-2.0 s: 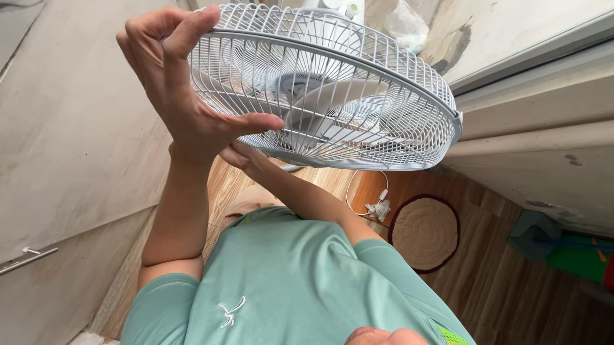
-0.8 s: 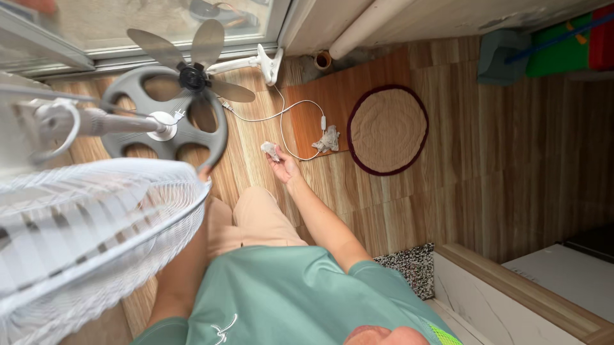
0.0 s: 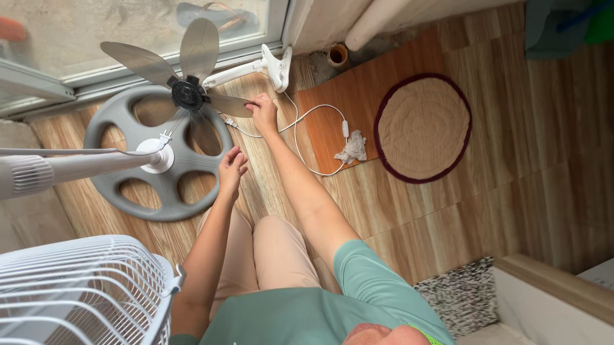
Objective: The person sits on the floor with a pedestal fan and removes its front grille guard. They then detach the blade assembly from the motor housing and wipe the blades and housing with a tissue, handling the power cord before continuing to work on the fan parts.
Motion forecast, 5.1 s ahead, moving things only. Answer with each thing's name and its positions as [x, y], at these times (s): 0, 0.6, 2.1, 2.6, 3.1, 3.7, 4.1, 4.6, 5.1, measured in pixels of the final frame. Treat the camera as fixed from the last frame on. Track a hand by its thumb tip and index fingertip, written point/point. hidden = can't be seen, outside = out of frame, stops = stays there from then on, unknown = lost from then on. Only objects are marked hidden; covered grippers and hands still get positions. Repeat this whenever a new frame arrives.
white clip fan with five translucent blades: [190, 93] [216, 92] [259, 188] [269, 218] [269, 236] [299, 253] [306, 252] [297, 244] [293, 234]
crumpled white tissue: hidden hidden hidden [260, 213] [275, 210] [307, 212] [324, 198] [316, 195] [315, 185]
left hand: [243, 146]/[240, 139] [236, 140]/[227, 131] [275, 189]/[251, 159] [279, 208]/[257, 183] [286, 232]/[256, 193] [306, 212]/[299, 201] [316, 214]/[310, 205] [305, 207]/[305, 193] [302, 200]/[302, 189]
right hand: [240, 97]/[239, 90] [278, 101]/[273, 94] [283, 170]/[267, 158] [273, 224]/[260, 223] [287, 222]/[278, 218] [309, 221]/[305, 215] [340, 209]/[324, 196] [335, 205]/[317, 193] [336, 194]/[317, 183]

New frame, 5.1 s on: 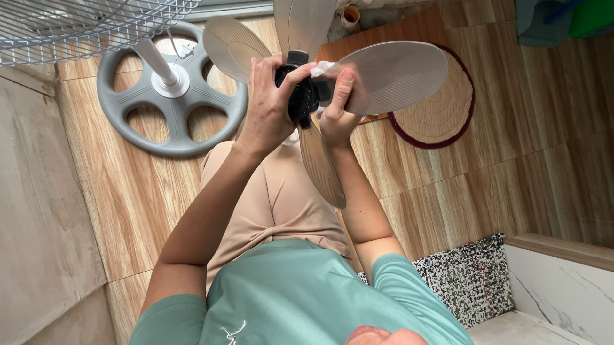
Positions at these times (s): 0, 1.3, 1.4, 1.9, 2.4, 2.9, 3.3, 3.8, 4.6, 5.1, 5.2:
white clip fan with five translucent blades: [301, 96] [318, 71] [320, 79] [311, 106] [286, 120] [266, 148] [265, 154] [262, 148] [270, 143] [273, 139] [269, 138]
crumpled white tissue: [323, 69] [365, 69] [362, 75] [346, 109] [327, 124] [301, 156] [305, 147] [311, 135] [293, 147] [295, 135] [296, 137]
left hand: [306, 105]/[310, 62] [258, 112]/[246, 79] [271, 102]/[272, 67] [279, 129]/[287, 97] [277, 149]/[281, 128] [269, 154]/[269, 145] [269, 152]/[269, 143] [267, 147]/[262, 134] [275, 138]/[265, 127] stops
right hand: [347, 75]/[324, 73] [365, 84]/[361, 79] [366, 90]/[361, 85] [350, 118]/[344, 118] [323, 133]/[320, 134] [294, 165]/[292, 163] [281, 171]/[285, 177] [307, 148]/[302, 145] [298, 162]/[298, 155] [301, 149]/[300, 139] [304, 146]/[302, 136]

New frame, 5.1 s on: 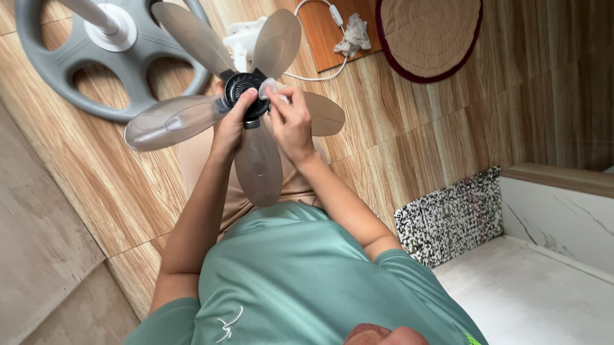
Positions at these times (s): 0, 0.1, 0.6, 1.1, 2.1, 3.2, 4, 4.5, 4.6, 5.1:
white clip fan with five translucent blades: [245, 96] [240, 95] [237, 100] [240, 99] [250, 91] [252, 121] [245, 120] stops
crumpled white tissue: [270, 89] [272, 90] [296, 105] [320, 107] [288, 136] [303, 66] [269, 105] [284, 113] [277, 115] [279, 118]
left hand: [247, 88]/[236, 75] [245, 90]/[232, 77] [238, 96]/[232, 80] [242, 95]/[239, 84] [252, 85]/[249, 76] [257, 121]/[254, 99] [251, 119]/[246, 101] stops
right hand: [278, 105]/[276, 93] [282, 100]/[278, 89] [295, 106]/[285, 106] [327, 103]/[310, 98] [314, 122]/[304, 109] [305, 69]/[304, 66] [281, 113]/[278, 108] [292, 89]/[280, 79] [282, 88]/[261, 84] [281, 118]/[269, 102]

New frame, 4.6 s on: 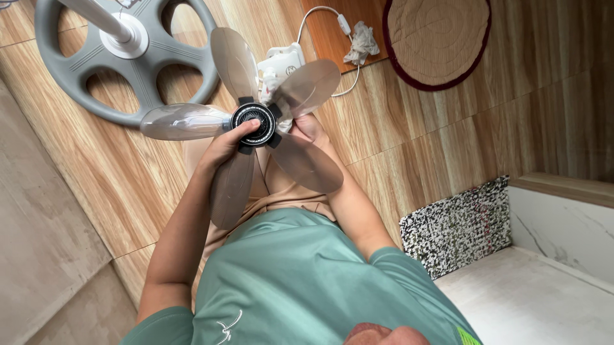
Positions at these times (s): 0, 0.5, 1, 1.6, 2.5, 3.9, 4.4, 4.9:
crumpled white tissue: [283, 120] [285, 124] [302, 101] [300, 99] [259, 77] [243, 99] [264, 14] [264, 12]
left hand: [254, 121]/[257, 109] [255, 121]/[256, 105] [260, 119]/[259, 99] [252, 119]/[251, 100] [266, 129]/[260, 104] [269, 124]/[265, 111] [269, 133]/[265, 111] [267, 130]/[265, 110]
right hand: [288, 94]/[268, 90] [287, 123]/[275, 107] [309, 90]/[303, 92] [302, 91]/[295, 88] [247, 71]/[256, 71] [256, 90]/[243, 87] [252, 6]/[241, 14] [247, 29]/[233, 26]

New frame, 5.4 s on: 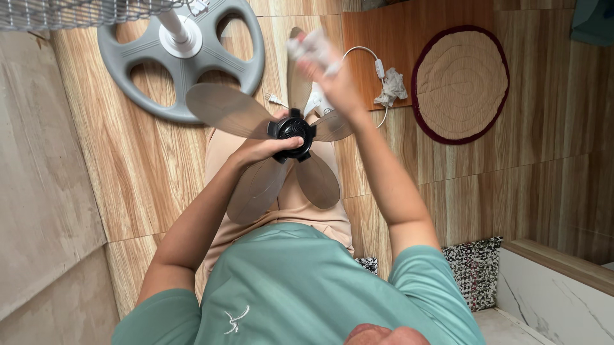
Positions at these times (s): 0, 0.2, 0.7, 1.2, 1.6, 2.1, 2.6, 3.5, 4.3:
white clip fan with five translucent blades: [294, 137] [297, 133] [314, 130] [314, 133] [313, 141] [321, 142] [313, 132] [318, 114] [312, 98]
crumpled white tissue: [309, 48] [263, 112] [229, 87] [242, 100] [288, 119] [263, 48] [295, 101] [330, 98] [317, 81]
left hand: [298, 142]/[297, 125] [299, 138]/[298, 125] [317, 140]/[311, 118] [315, 140]/[318, 121] [319, 148]/[315, 133] [332, 150]/[335, 126] [324, 136]/[321, 124] [321, 134]/[319, 95] [312, 107]/[310, 76]
right hand: [300, 65]/[297, 41] [283, 128]/[270, 99] [237, 105]/[230, 95] [255, 113]/[250, 106] [291, 110]/[294, 103] [275, 60]/[270, 54] [295, 111]/[295, 102] [328, 113]/[327, 107] [324, 100]/[315, 84]

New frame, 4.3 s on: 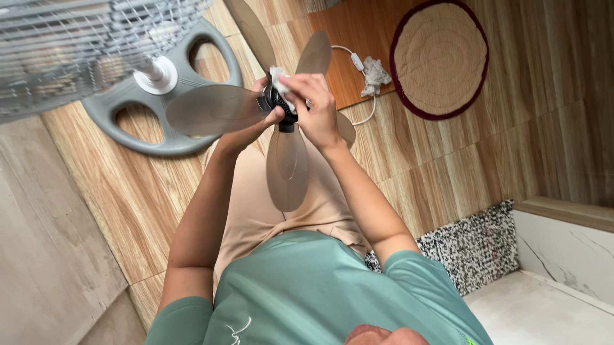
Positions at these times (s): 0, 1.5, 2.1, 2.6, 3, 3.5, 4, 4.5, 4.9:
white clip fan with five translucent blades: [281, 102] [293, 57] [311, 68] [309, 62] [297, 67] [293, 82] [284, 81] stops
crumpled white tissue: [281, 84] [336, 96] [376, 79] [391, 52] [331, 42] [314, 57] [310, 47] [301, 53] [293, 62]
left hand: [282, 111]/[275, 80] [293, 68]/[279, 43] [289, 93]/[290, 53] [300, 56]/[307, 59] [284, 53]/[306, 78] [284, 69]/[303, 90] [276, 69]/[294, 94] [272, 68]/[289, 95] [273, 68]/[289, 93]
right hand: [292, 101]/[280, 87] [336, 116]/[334, 109] [395, 87]/[392, 81] [420, 50]/[413, 62] [327, 51]/[330, 48] [312, 61]/[315, 56] [312, 44]/[314, 34] [310, 57]/[306, 49] [305, 65]/[300, 58]

